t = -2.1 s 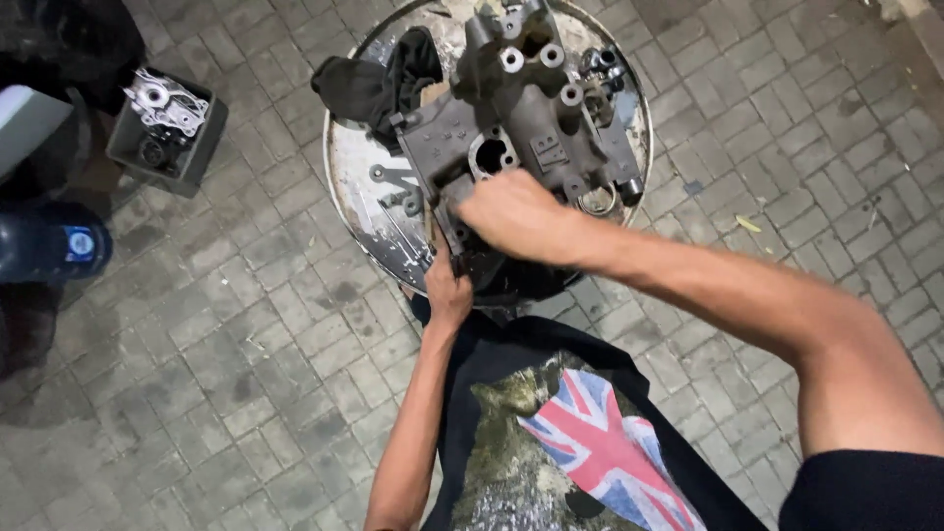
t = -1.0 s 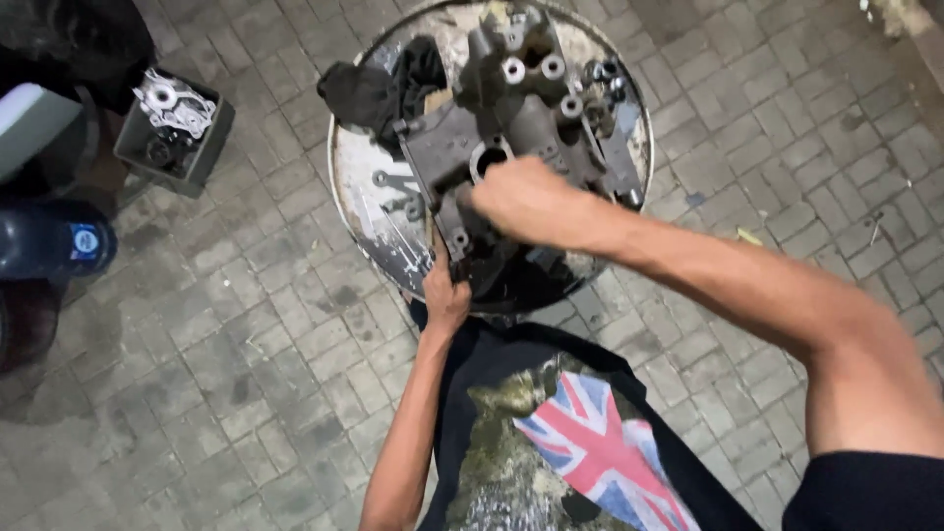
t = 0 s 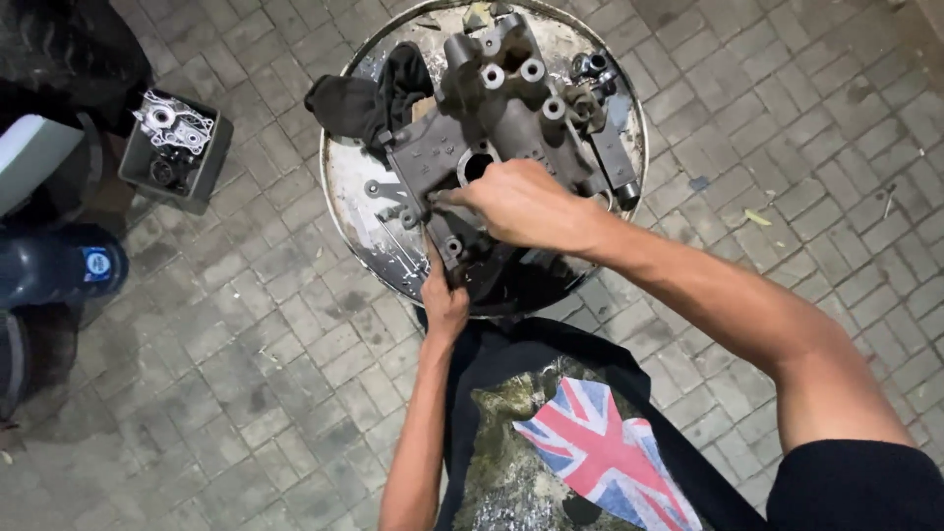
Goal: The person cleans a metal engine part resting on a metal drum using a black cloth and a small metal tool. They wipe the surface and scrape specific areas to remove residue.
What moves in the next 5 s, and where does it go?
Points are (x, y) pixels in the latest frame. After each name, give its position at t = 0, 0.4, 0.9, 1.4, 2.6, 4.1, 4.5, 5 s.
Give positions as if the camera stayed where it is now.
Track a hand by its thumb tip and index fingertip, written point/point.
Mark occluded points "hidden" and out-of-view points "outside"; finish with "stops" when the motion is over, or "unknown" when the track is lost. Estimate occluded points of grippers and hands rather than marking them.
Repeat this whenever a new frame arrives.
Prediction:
black cloth: (369, 100) (369, 100) (369, 100) (369, 100) (369, 100) (235, 19) (108, 188) (220, 226)
left hand: (460, 275)/(429, 236) (452, 279)/(431, 243) (457, 271)/(428, 236) (456, 276)/(431, 240) (446, 273)/(441, 241) outside (31, 111)/(57, 136) (215, 135)/(258, 160)
right hand: (482, 214)/(467, 218) (473, 219)/(452, 214) (480, 222)/(443, 211) (484, 227)/(448, 215) (480, 221)/(468, 225) (326, 247)/(334, 230) (210, 237)/(225, 209) (214, 375)/(268, 368)

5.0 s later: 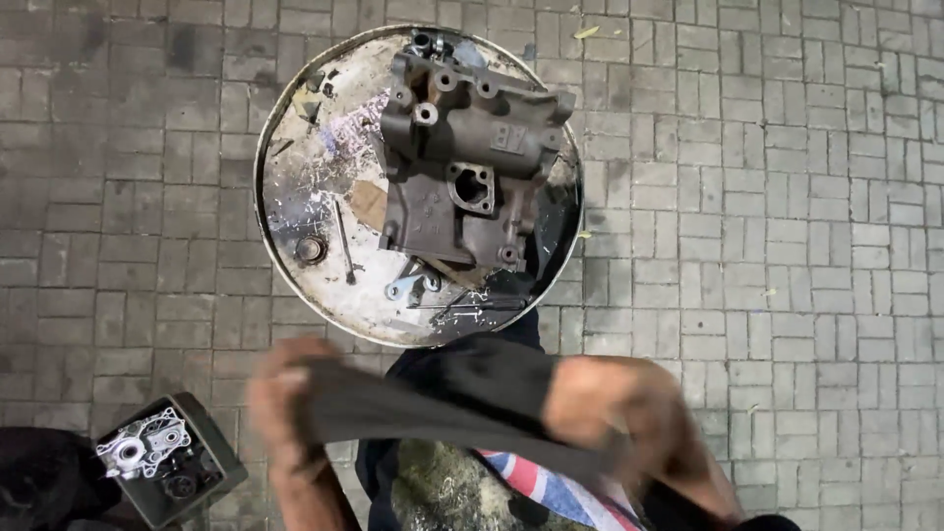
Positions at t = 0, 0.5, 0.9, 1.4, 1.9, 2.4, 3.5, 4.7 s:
black cloth: (435, 406) (580, 370) (533, 321) (542, 316) (523, 312) (521, 315) (501, 360) (496, 366)
left hand: (301, 374)/(336, 357) (523, 395)/(524, 389) (496, 353)/(493, 344) (391, 296)/(401, 298) (408, 277)/(377, 251) (402, 268)/(386, 254) (450, 292)/(457, 289) (440, 302)/(437, 293)
right hand: (611, 474)/(607, 436) (584, 296)/(556, 290) (493, 273)/(497, 254) (499, 291)/(491, 246) (475, 294)/(485, 248) (479, 291)/(491, 249) (523, 300)/(475, 310) (535, 377)/(535, 378)

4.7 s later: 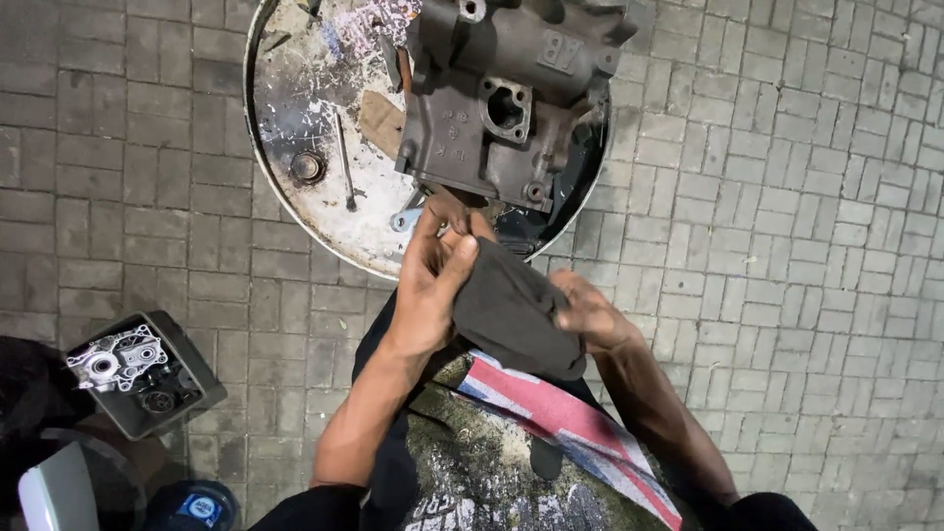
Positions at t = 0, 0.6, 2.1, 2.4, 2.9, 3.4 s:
black cloth: (513, 310) (573, 267) (499, 235) (468, 212) (456, 197) (494, 219)
left hand: (471, 237)/(467, 227) (504, 231)/(498, 225) (391, 207)/(386, 165) (407, 206)/(388, 159) (404, 205)/(384, 157) (391, 200)/(384, 157)
right hand: (552, 323)/(549, 324) (567, 237)/(563, 267) (463, 225)/(494, 189) (437, 209)/(482, 178) (427, 201)/(469, 171) (495, 264)/(498, 208)

